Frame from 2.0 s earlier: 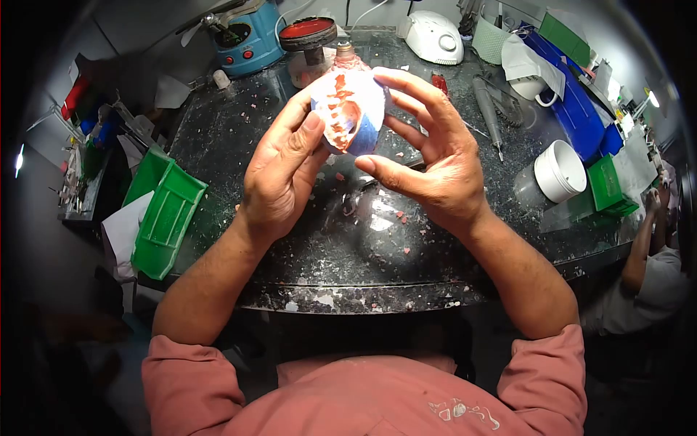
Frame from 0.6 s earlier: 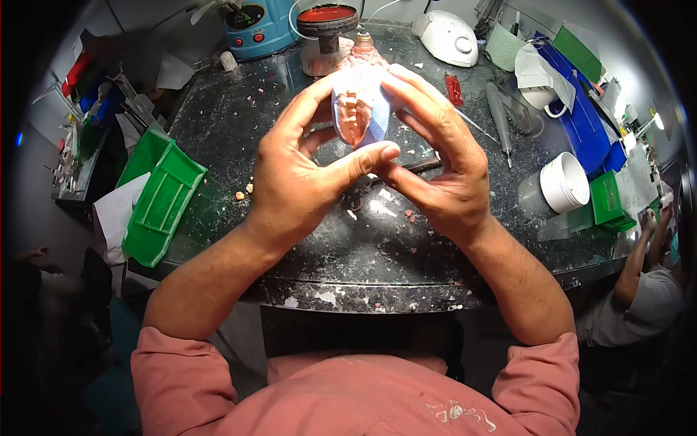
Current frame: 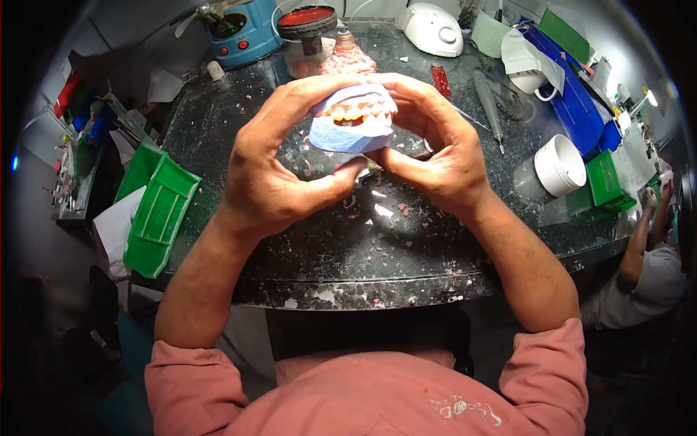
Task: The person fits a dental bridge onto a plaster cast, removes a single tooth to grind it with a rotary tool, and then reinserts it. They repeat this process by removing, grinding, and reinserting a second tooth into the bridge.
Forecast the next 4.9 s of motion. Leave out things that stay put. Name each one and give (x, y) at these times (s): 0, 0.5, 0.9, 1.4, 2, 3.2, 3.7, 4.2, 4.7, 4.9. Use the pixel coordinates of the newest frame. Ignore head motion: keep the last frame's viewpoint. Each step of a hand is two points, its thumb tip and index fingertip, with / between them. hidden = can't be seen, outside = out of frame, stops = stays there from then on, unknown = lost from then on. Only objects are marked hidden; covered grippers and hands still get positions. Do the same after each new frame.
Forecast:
small blue upper plaster cast: (354, 98) (358, 89) (384, 102) (378, 107) (371, 110) (373, 114) (366, 109) (363, 113) (345, 103) (335, 92)
blue lower cast with pink wax denture: (351, 132) (357, 127) (382, 140) (387, 151) (378, 154) (376, 154) (372, 149) (369, 150) (346, 133) (337, 123)
left hand: (360, 167)/(348, 81) (360, 168)/(345, 79) (360, 182)/(349, 84) (361, 184)/(338, 76) (356, 188)/(347, 89) (358, 184)/(361, 94) (352, 173)/(362, 93) (345, 173)/(351, 91) (328, 145)/(348, 85) (319, 135)/(339, 75)
right hand: (378, 156)/(376, 82) (392, 141)/(400, 66) (377, 179)/(413, 55) (386, 174)/(401, 89) (380, 187)/(392, 89) (377, 191)/(390, 97) (377, 178)/(387, 92) (377, 186)/(386, 92) (395, 127)/(389, 97) (383, 138)/(384, 128)

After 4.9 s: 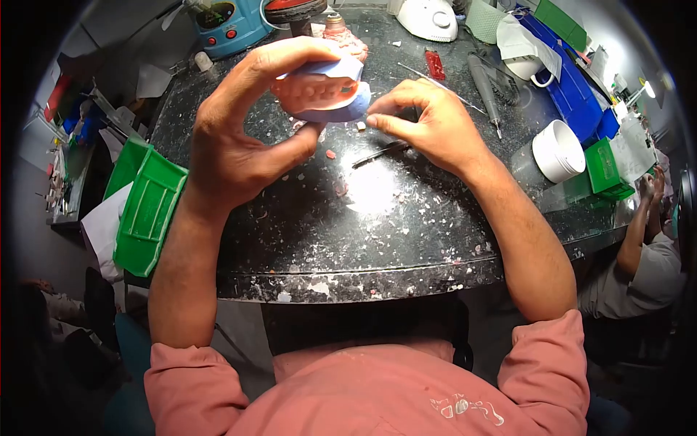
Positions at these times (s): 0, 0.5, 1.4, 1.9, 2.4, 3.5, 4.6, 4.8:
small blue upper plaster cast: (323, 72) (324, 69) (337, 84) (353, 94) (351, 87) (335, 79) (338, 76) (322, 59)
blue lower cast with pink wax denture: (326, 105) (328, 102) (335, 116) (340, 124) (342, 120) (340, 118) (333, 117) (331, 98)
small artificial tooth: (360, 125) (359, 117) (355, 96) (367, 110) (369, 106) (368, 99) (366, 95) (342, 80)
left hand: (308, 119)/(327, 53) (310, 119)/(327, 53) (325, 133)/(344, 73) (323, 135)/(356, 81) (321, 131)/(353, 72) (334, 140)/(331, 54) (309, 129)/(332, 61) (320, 123)/(299, 36)
right hand: (376, 122)/(376, 111) (394, 88)/(391, 73) (384, 113)/(377, 98) (384, 106)/(374, 86) (393, 104)/(384, 85) (397, 102)/(394, 80) (389, 108)/(379, 75) (360, 152)/(367, 55)

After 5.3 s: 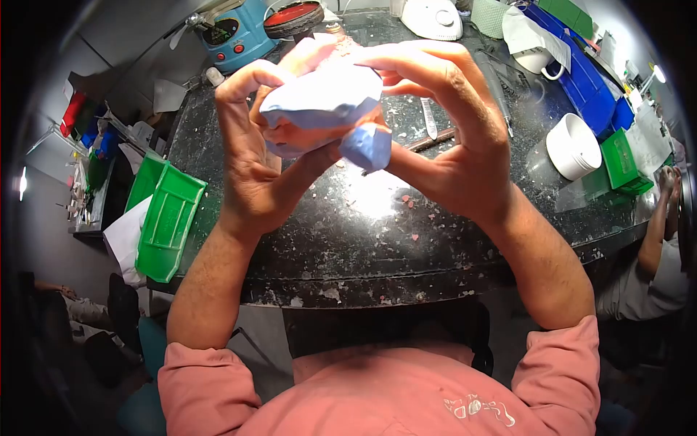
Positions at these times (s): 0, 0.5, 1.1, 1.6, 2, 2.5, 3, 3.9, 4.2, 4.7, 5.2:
small blue upper plaster cast: (322, 96) (325, 91) (331, 85) (348, 98) (385, 79) (376, 96) (368, 111) stops
blue lower cast with pink wax denture: (346, 140) (343, 137) (339, 132) (336, 133) (339, 123) (334, 103) (344, 109) (332, 110) (347, 122) stops
left hand: (348, 157)/(280, 75) (351, 159)/(282, 79) (345, 150)/(294, 66) (327, 122)/(340, 100) (326, 117)/(340, 88) (328, 122)/(322, 64) (310, 105)/(351, 96) (303, 100)/(328, 76) (307, 97)/(345, 102) (316, 108)/(345, 110) (308, 105)/(337, 102)
right hand: (366, 140)/(374, 54) (369, 144)/(372, 59) (374, 143)/(378, 50) (366, 128)/(373, 78) (388, 93)/(389, 77) (369, 111)/(361, 102) (390, 96)/(381, 48) (383, 128)/(365, 101) (385, 111)/(367, 108) (385, 115)/(366, 116) (388, 100)/(365, 106)

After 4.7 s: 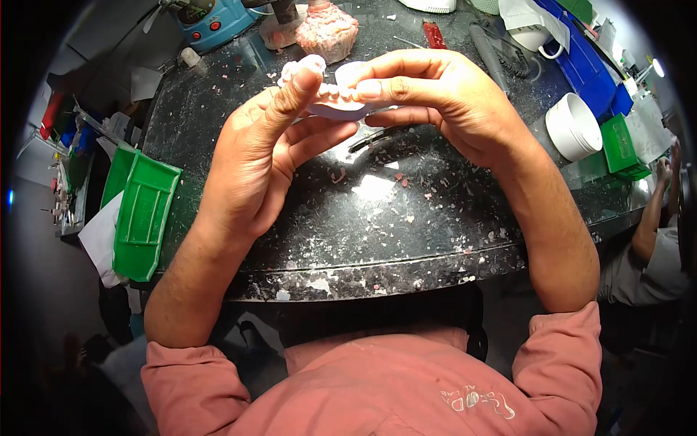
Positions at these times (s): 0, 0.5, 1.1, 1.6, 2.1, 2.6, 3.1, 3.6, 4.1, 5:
blue lower cast with pink wax denture: (330, 100) (333, 96) (321, 111) (341, 160) (333, 163) stops
small artificial tooth: (355, 94) (350, 79) (346, 74) (355, 67) (339, 92) (334, 86) (340, 100) (347, 109) (349, 103) hidden
left hand: (295, 74)/(329, 78) (285, 71)/(320, 70) (303, 100)/(326, 102) (331, 127)/(341, 119) (315, 86)/(339, 79) (299, 86)/(319, 73) (312, 95)/(325, 95) (319, 103)/(331, 101) (324, 103)/(343, 99) (274, 67)/(290, 48)
right hand: (377, 81)/(353, 84) (381, 64)/(353, 72) (390, 58)/(355, 67) (380, 57)/(361, 69) (357, 93)/(352, 82) (357, 101)/(359, 74) (359, 107)/(365, 91) (355, 115)/(352, 78) (360, 114)/(363, 73) (413, 68)/(431, 64)

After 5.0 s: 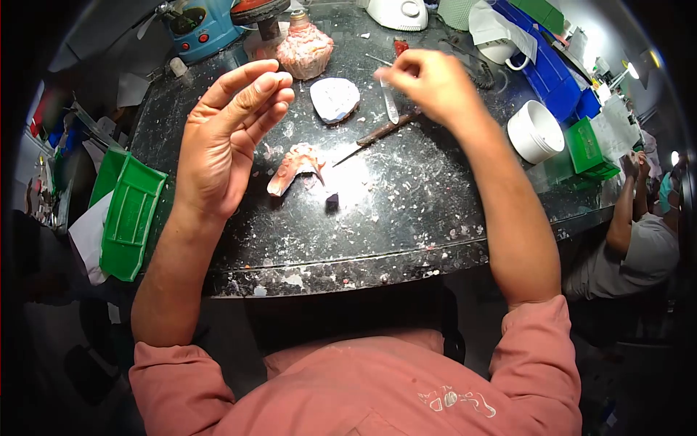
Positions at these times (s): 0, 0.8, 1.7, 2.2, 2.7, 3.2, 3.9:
small artificial tooth: hidden (280, 82) (290, 92) (292, 95) (293, 99) stops
flat steel scalpel: (390, 102) (383, 44) (389, 125) (387, 130) (386, 140) stops
left hand: (257, 82)/(272, 66) (253, 89)/(272, 73) (260, 100)/(280, 85) (262, 102)/(280, 89) (265, 103)/(277, 96) (266, 106)/(269, 99) (269, 108)/(265, 101)
right hand: (380, 84)/(398, 79) (401, 52)/(364, 21) (329, 115)/(337, 95) (329, 123)/(342, 104) (326, 129)/(335, 109) (329, 132)/(332, 111) (327, 136)/(333, 112)

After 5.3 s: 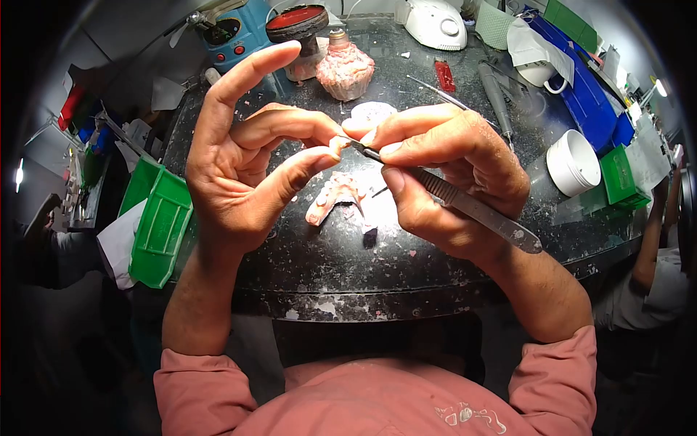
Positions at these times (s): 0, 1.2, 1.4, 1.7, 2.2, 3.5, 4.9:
flat steel scalpel: (446, 193) (446, 185) (442, 184) (440, 180) (441, 176) (432, 215) (428, 228)
left hand: (339, 158)/(276, 46) (330, 160)/(278, 45) (323, 160)/(284, 48) (321, 155)/(290, 76) (321, 155)/(301, 90) (323, 150)/(325, 131) (328, 156)/(317, 133)
right hand: (392, 173)/(398, 152) (389, 179)/(386, 161) (385, 181)/(380, 158) (385, 175)/(384, 152) (389, 171)/(387, 145) (385, 173)/(385, 162) (370, 183)/(382, 179)

